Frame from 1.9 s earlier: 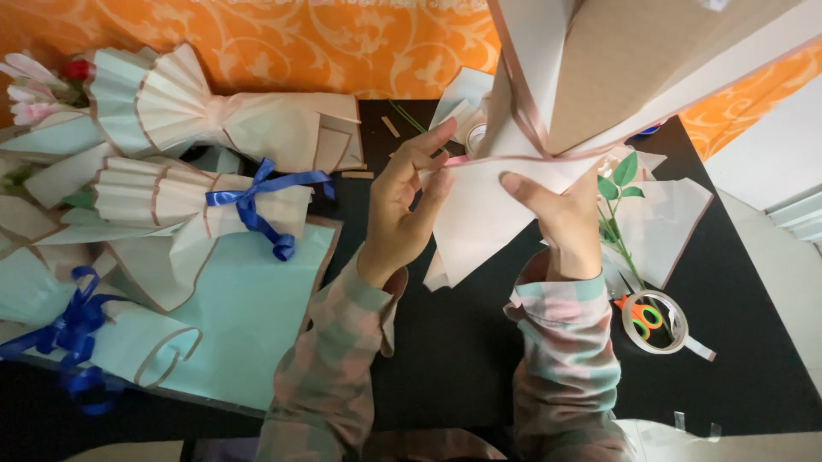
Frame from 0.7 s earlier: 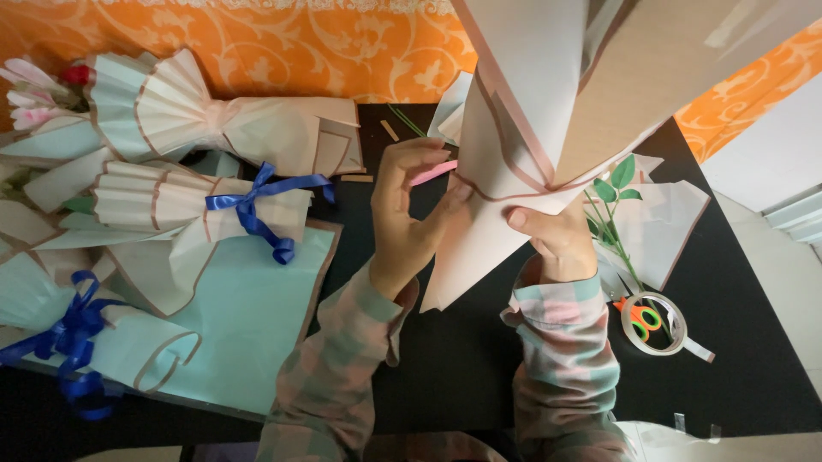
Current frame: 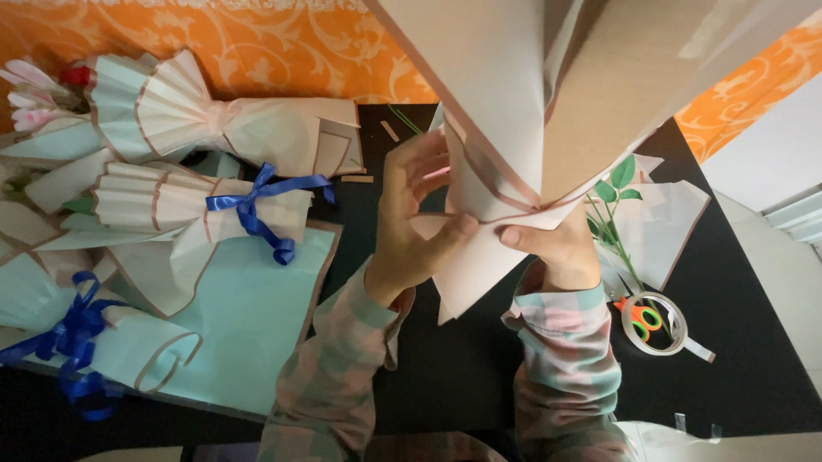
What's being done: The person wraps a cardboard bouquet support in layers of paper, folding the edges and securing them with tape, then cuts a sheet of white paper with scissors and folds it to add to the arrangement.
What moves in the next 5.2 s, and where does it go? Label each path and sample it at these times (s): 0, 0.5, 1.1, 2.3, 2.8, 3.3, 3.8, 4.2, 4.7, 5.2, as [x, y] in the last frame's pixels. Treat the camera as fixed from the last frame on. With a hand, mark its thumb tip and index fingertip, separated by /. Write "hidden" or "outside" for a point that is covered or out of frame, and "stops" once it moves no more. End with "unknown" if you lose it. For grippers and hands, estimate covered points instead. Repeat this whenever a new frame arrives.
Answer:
cardboard bouquet support wrapped in pleated paper: [591, 96] [571, 90] [506, 52] [636, 35] [560, 46] [540, 66] [525, 59] [518, 59] [510, 66] [501, 69]
white wrapping sheet with rose-gold border: [485, 218] [468, 205] [442, 174] [503, 166] [472, 171] [456, 184] [452, 184] [462, 185] [466, 191] [453, 203]
left hand: [474, 221]/[443, 137] [452, 211]/[425, 128] [460, 194]/[397, 134] [483, 229]/[438, 139] [437, 185]/[427, 133] [445, 199]/[399, 123] [419, 181]/[425, 139] [454, 195]/[437, 146] [452, 192]/[424, 142] [458, 199]/[417, 149]
right hand: [491, 234]/[519, 149] [480, 225]/[517, 139] [457, 207]/[494, 117] [547, 180]/[528, 119] [487, 196]/[562, 105] [463, 226]/[548, 121] [504, 191]/[529, 133] [487, 183]/[546, 121] [514, 185]/[540, 127] [473, 200]/[533, 139]

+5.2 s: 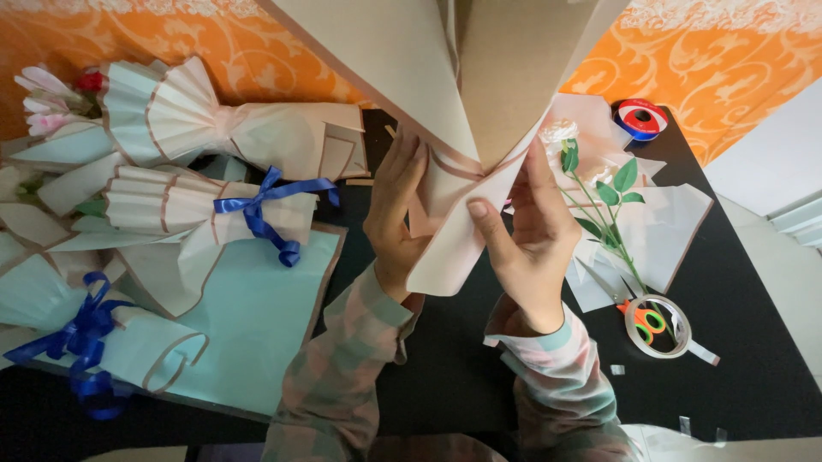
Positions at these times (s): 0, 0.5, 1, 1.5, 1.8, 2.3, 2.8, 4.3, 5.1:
cardboard bouquet support wrapped in pleated paper: [503, 74] [519, 74] [570, 63] [561, 67] [561, 73] [557, 70] [546, 71] [637, 19] [649, 25]
white wrapping sheet with rose-gold border: [456, 205] [458, 211] [485, 185] [479, 188] [471, 194] [469, 192] [462, 192] [555, 134] [521, 120]
left hand: [461, 202]/[421, 152] [465, 198]/[430, 165] [438, 275]/[470, 155] [463, 211]/[467, 161] [464, 224]/[401, 141] [456, 215]/[404, 127] [448, 198]/[403, 118] [519, 222]/[483, 176] [499, 202]/[442, 147]
right hand: [476, 203]/[536, 143] [466, 209]/[539, 139] [492, 189]/[563, 125] [498, 194]/[559, 125] [504, 210]/[541, 136] [493, 209]/[551, 129] [479, 201]/[525, 130] [508, 177]/[485, 150] [521, 186]/[488, 145]

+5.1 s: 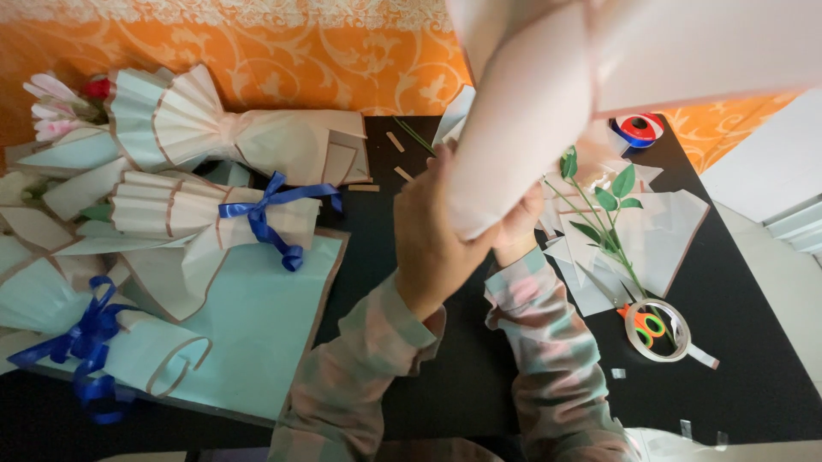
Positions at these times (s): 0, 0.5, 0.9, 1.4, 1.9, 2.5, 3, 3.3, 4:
cardboard bouquet support wrapped in pleated paper: [642, 38] [578, 41] [580, 62] [555, 96] [527, 96] [509, 71] [496, 84] [517, 82] [507, 81]
white wrapping sheet with rose-gold border: [520, 128] [472, 140] [498, 153] [512, 174] [474, 171] [469, 180] [461, 185] [462, 189] [472, 199]
left hand: [499, 208]/[444, 154] [454, 194]/[398, 107] [461, 180]/[434, 137] [502, 220]/[479, 159] [460, 196]/[438, 140] [457, 178]/[430, 134] [455, 177]/[428, 138] [456, 179]/[434, 136] [461, 180]/[445, 142]
right hand: [520, 192]/[487, 153] [477, 182]/[504, 118] [484, 181]/[595, 122] [482, 182]/[583, 133] [499, 179]/[533, 136] [492, 168]/[526, 123] [481, 176]/[509, 131] [488, 177]/[518, 126] [491, 169]/[520, 121]

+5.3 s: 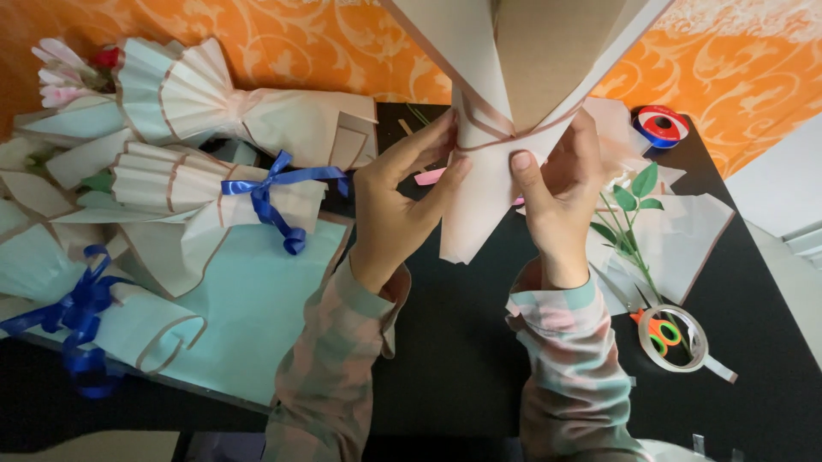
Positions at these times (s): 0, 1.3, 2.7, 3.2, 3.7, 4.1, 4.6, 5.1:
cardboard bouquet support wrapped in pleated paper: [542, 58] [454, 65] [508, 74] [614, 66] [684, 66] [665, 70] [626, 80] [553, 127]
white wrapping sheet with rose-gold border: [485, 173] [457, 196] [447, 254] [410, 169] [376, 176] [379, 199] [391, 231] [425, 253]
left hand: [468, 166]/[454, 113] [442, 172]/[416, 110] [422, 170]/[432, 122] [369, 133]/[364, 105] [306, 117]/[309, 88] [328, 154]/[316, 100] [351, 164]/[376, 147] [345, 242]/[354, 192]
right hand: [523, 143]/[555, 93] [496, 157]/[493, 131] [467, 226]/[500, 138] [551, 169]/[613, 93] [628, 157]/[671, 75] [614, 156]/[678, 72] [574, 162]/[643, 80] [509, 204]/[557, 140]

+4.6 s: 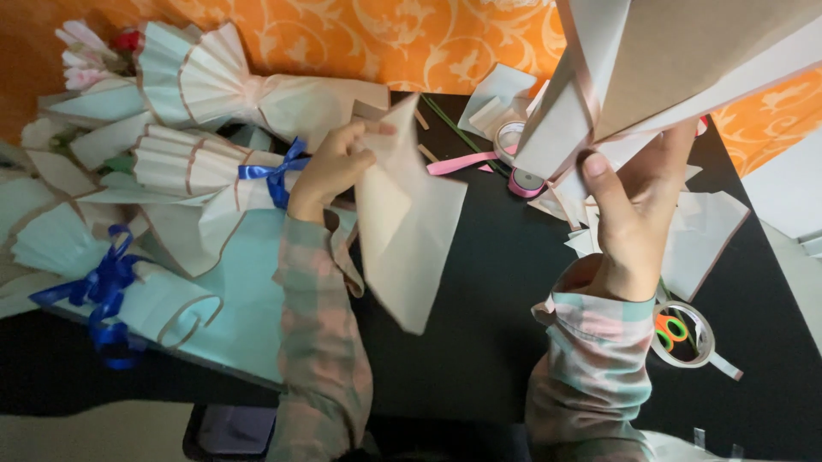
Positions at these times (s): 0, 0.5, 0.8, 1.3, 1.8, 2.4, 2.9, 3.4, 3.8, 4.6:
cardboard bouquet support wrapped in pleated paper: [655, 71] [576, 115] [545, 143] [526, 192] [524, 201] stops
white wrapping sheet with rose-gold border: [405, 218] [436, 246] [442, 362] [439, 369] [443, 339] [466, 362] [460, 358] [454, 347] [455, 369] [480, 366]
left hand: [367, 150]/[392, 134] [360, 228]/[370, 179] [382, 272]/[410, 235] [409, 331]/[418, 305] [443, 415]/[427, 333] [419, 356]/[397, 306] [414, 288]/[419, 280] [406, 280]/[403, 249] [449, 335]/[445, 282] [440, 363]/[405, 324]
right hand: [594, 153]/[668, 71] [524, 194]/[575, 131] [501, 217]/[527, 167] [502, 249]/[516, 211] [516, 287]/[533, 261] [519, 313]/[517, 307] [494, 285]/[495, 265] [464, 313]/[466, 274] [456, 334]/[443, 294] [489, 321]/[482, 285]

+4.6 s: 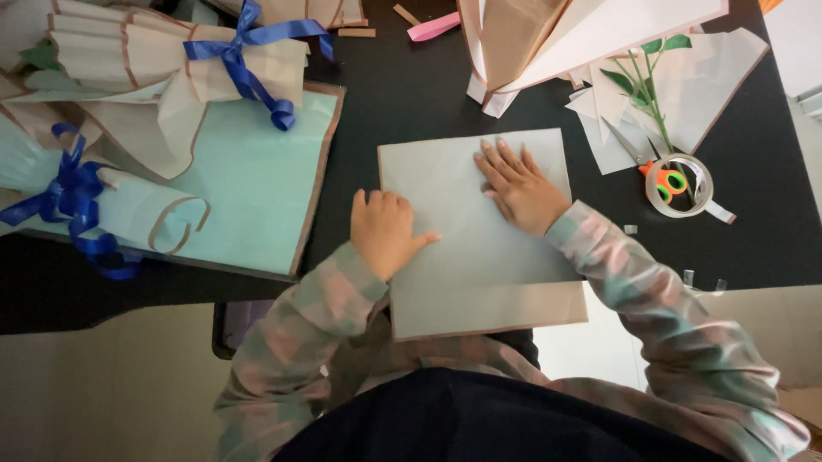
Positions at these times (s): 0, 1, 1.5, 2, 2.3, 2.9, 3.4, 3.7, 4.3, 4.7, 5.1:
cardboard bouquet support wrapped in pleated paper: [520, 32] [504, 8] outside outside outside outside outside outside outside stops
white wrapping sheet with rose-gold border: [478, 234] [457, 167] stops
left hand: [438, 240]/[398, 206] [480, 196]/[472, 115] [477, 154]/[456, 82] [448, 107]/[405, 72] [444, 91]/[402, 56] [425, 84]/[398, 58] [425, 88]/[389, 50] [425, 90]/[390, 53] [415, 84]/[380, 52] [485, 161]/[482, 114] [483, 165]/[476, 113]
right hand: [484, 195]/[475, 158] [471, 82]/[488, 75] [429, 76]/[444, 25] [427, 89]/[441, 64] [423, 88]/[440, 46] [433, 80]/[458, 31] [427, 86]/[439, 40] [425, 89]/[439, 47] [486, 65]/[491, 30] [539, 7]/outside outside

